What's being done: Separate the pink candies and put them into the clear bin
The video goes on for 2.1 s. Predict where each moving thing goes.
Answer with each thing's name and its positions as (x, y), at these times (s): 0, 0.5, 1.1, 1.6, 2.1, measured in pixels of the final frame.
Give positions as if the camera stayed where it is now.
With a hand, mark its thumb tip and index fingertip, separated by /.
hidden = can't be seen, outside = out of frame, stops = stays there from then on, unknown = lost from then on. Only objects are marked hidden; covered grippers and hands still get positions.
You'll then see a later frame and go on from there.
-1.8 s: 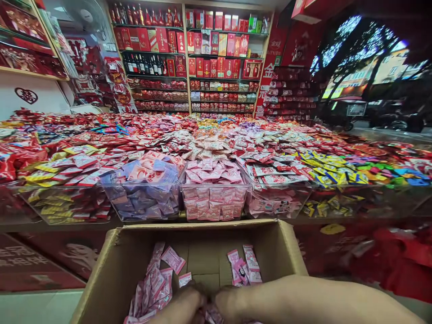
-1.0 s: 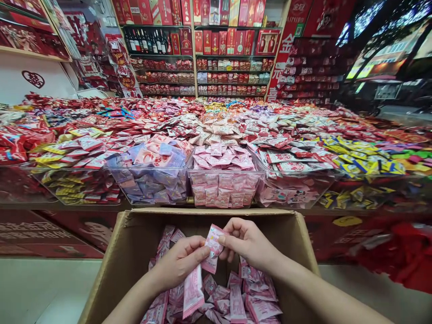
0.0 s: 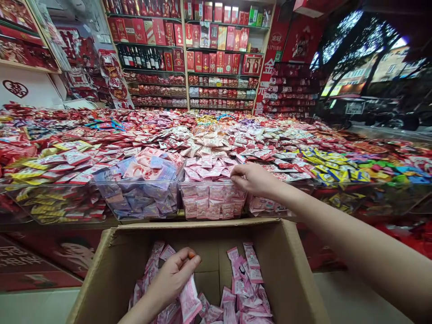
pink candy packet: (190, 300) (191, 299) (196, 257) (190, 270) (206, 259)
left hand: (200, 256)/(197, 268) (200, 257)/(197, 269) (193, 254)/(193, 249) (197, 273)/(200, 265) (190, 275)/(201, 266)
right hand: (236, 177)/(234, 184) (235, 172)/(238, 180) (196, 280)/(199, 268) (204, 265)/(199, 257) (207, 251)/(209, 249)

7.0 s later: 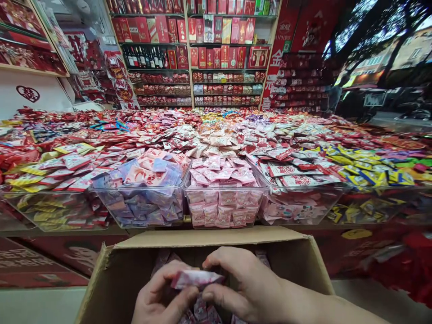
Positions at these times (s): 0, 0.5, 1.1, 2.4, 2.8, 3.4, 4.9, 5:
pink candy packet: (196, 279) (236, 218) (253, 176) hidden hidden hidden hidden hidden
pink candy packet: hidden hidden hidden hidden hidden (241, 296) (208, 288) (210, 288)
pink candy packet: hidden hidden hidden hidden hidden (206, 300) (183, 296) (183, 295)
left hand: (197, 288)/(191, 283) (206, 293)/(205, 271) (213, 290)/(216, 275) unknown
right hand: (208, 299)/(205, 275) (252, 214)/(245, 208) (262, 171)/(254, 168) outside/(218, 317) outside outside (221, 287)/(215, 272) (219, 283)/(218, 279)

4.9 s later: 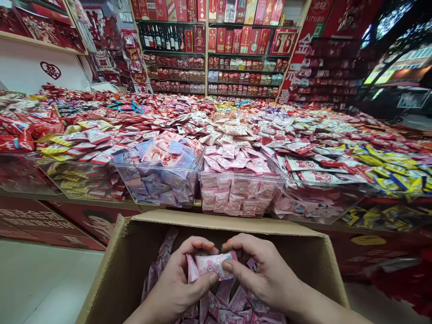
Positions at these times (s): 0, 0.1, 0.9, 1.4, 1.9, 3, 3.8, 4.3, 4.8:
pink candy packet: (216, 265) (217, 266) (218, 262) (234, 159) (224, 166) (228, 181) hidden hidden hidden
pink candy packet: (192, 269) (192, 268) (182, 267) (181, 260) (182, 261) (187, 264) (198, 278) (205, 271) (219, 155)
left hand: (215, 272)/(211, 249) (215, 271)/(210, 249) (206, 259)/(196, 255) (200, 247)/(192, 236) (201, 250)/(193, 237) (208, 254)/(199, 241) (189, 252)/(190, 235) (209, 270)/(200, 237) (205, 256)/(209, 249)
right hand: (229, 266)/(224, 253) (228, 263)/(226, 259) (229, 252)/(228, 244) (250, 163)/(238, 150) (227, 161)/(216, 155) (231, 169)/(225, 169) (201, 262)/(202, 267) (210, 256)/(210, 258) (231, 152)/(227, 150)

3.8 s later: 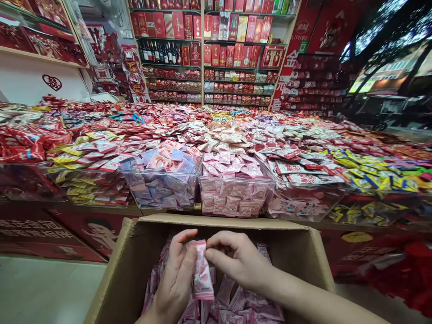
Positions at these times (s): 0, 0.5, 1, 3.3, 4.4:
pink candy packet: (202, 270) (207, 262) (217, 161) hidden hidden
pink candy packet: hidden hidden hidden (207, 270) outside
left hand: (193, 247)/(193, 233) (211, 261)/(202, 234) (207, 253)/(210, 247) (212, 249)/(215, 254) (237, 288)/(234, 310)
right hand: (204, 254)/(205, 260) (212, 249)/(212, 252) (227, 159)/(224, 157) (233, 295)/(227, 293) (230, 247)/(229, 243)

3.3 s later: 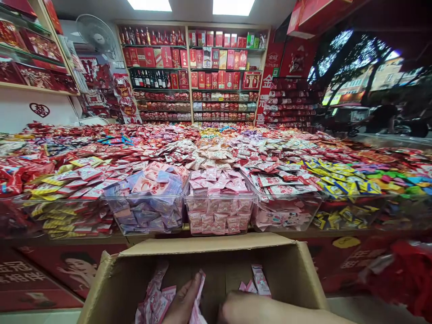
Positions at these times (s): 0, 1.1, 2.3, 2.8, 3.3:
pink candy packet: hidden (224, 293) (243, 171) hidden hidden
pink candy packet: hidden outside hidden hidden (207, 292)
pink candy packet: (198, 302) outside hidden hidden hidden
left hand: (203, 276)/(207, 282) (229, 321)/outside unknown
right hand: outside (220, 271)/(220, 268) (241, 165)/(244, 154) (235, 174)/(231, 172) (211, 304)/(209, 265)

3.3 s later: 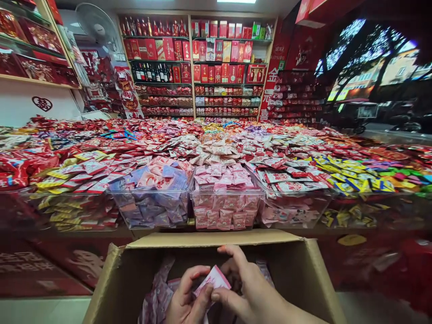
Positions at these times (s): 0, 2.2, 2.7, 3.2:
pink candy packet: (213, 283) (245, 175) (245, 177) (238, 179)
right hand: (218, 296)/(215, 258) (254, 181)/(241, 176) (254, 179)/(242, 180) outside/(207, 288)

